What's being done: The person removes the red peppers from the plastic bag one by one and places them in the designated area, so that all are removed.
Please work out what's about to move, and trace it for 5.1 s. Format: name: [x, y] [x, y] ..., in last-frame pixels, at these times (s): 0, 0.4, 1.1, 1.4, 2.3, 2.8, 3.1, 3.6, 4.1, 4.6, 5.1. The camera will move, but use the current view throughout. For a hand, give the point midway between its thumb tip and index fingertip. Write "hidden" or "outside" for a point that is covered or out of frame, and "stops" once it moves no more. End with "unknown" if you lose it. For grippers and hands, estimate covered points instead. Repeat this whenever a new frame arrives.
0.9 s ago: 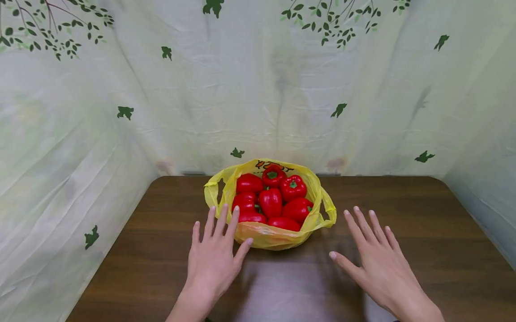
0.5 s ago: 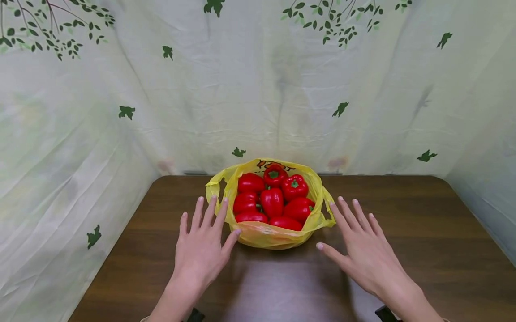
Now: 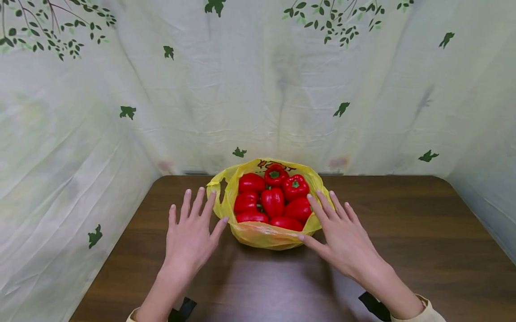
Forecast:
left hand: [213, 206] [200, 192] [207, 195] [208, 196] [204, 202] stops
right hand: [297, 217] [287, 211] [284, 206] [285, 206] [291, 208] [293, 209] [293, 209] [293, 207] [292, 206] [294, 206] [302, 209]

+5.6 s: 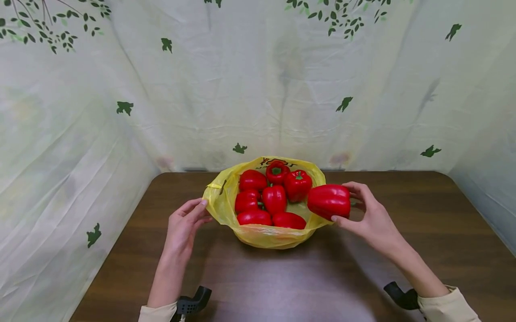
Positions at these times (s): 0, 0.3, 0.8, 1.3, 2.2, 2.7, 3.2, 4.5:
red bell pepper: [329, 201] [346, 194] [357, 183] [354, 181] [351, 181] stops
right hand: [329, 202] [346, 192] [352, 180] [345, 179] [342, 177] [343, 178] [345, 179] [317, 184]

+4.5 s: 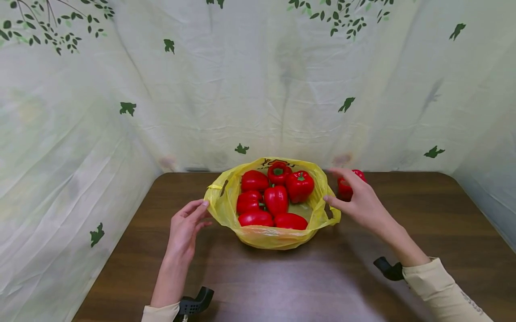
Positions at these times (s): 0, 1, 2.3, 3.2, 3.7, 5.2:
red bell pepper: [291, 222] [291, 222] [290, 221] [287, 204] [303, 200] [372, 194]
right hand: [319, 185] [279, 215] [278, 222] [284, 199] [296, 200] [367, 196]

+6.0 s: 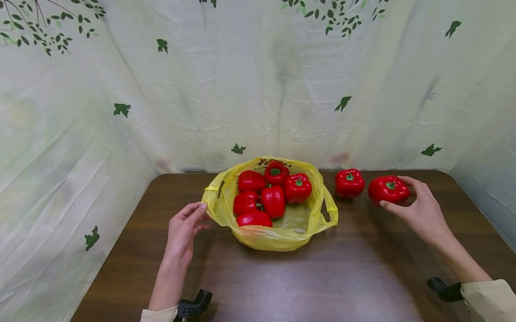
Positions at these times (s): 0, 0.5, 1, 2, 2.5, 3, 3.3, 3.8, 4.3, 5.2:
red bell pepper: [389, 191] [384, 186] [380, 184] stops
right hand: [384, 190] [378, 184] [374, 181] [378, 178] [357, 177] [332, 181] [319, 185] [301, 186] [293, 184] [292, 188]

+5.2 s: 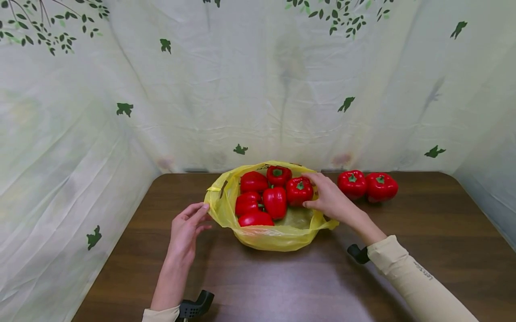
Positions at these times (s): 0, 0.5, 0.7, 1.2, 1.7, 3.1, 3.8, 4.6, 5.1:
red bell pepper: [299, 191] [300, 192] [300, 191] [302, 193] [315, 195] [383, 198] [417, 204] [423, 195] [418, 193]
right hand: [294, 189] [295, 192] [295, 193] [299, 194] [311, 196] [378, 200] [415, 206] [419, 195] [412, 190]

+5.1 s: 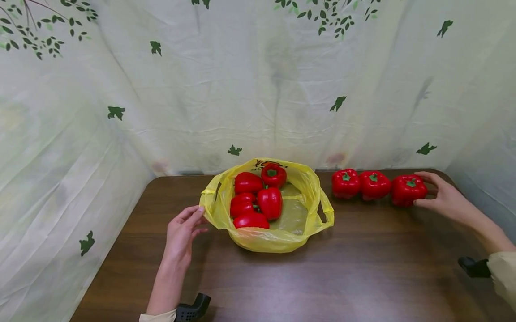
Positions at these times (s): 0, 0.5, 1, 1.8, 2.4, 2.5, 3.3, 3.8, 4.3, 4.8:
right hand: [405, 187] [400, 185] [404, 185] [398, 183] [365, 187] [360, 188] [313, 189] [280, 192] [267, 192] [265, 193]

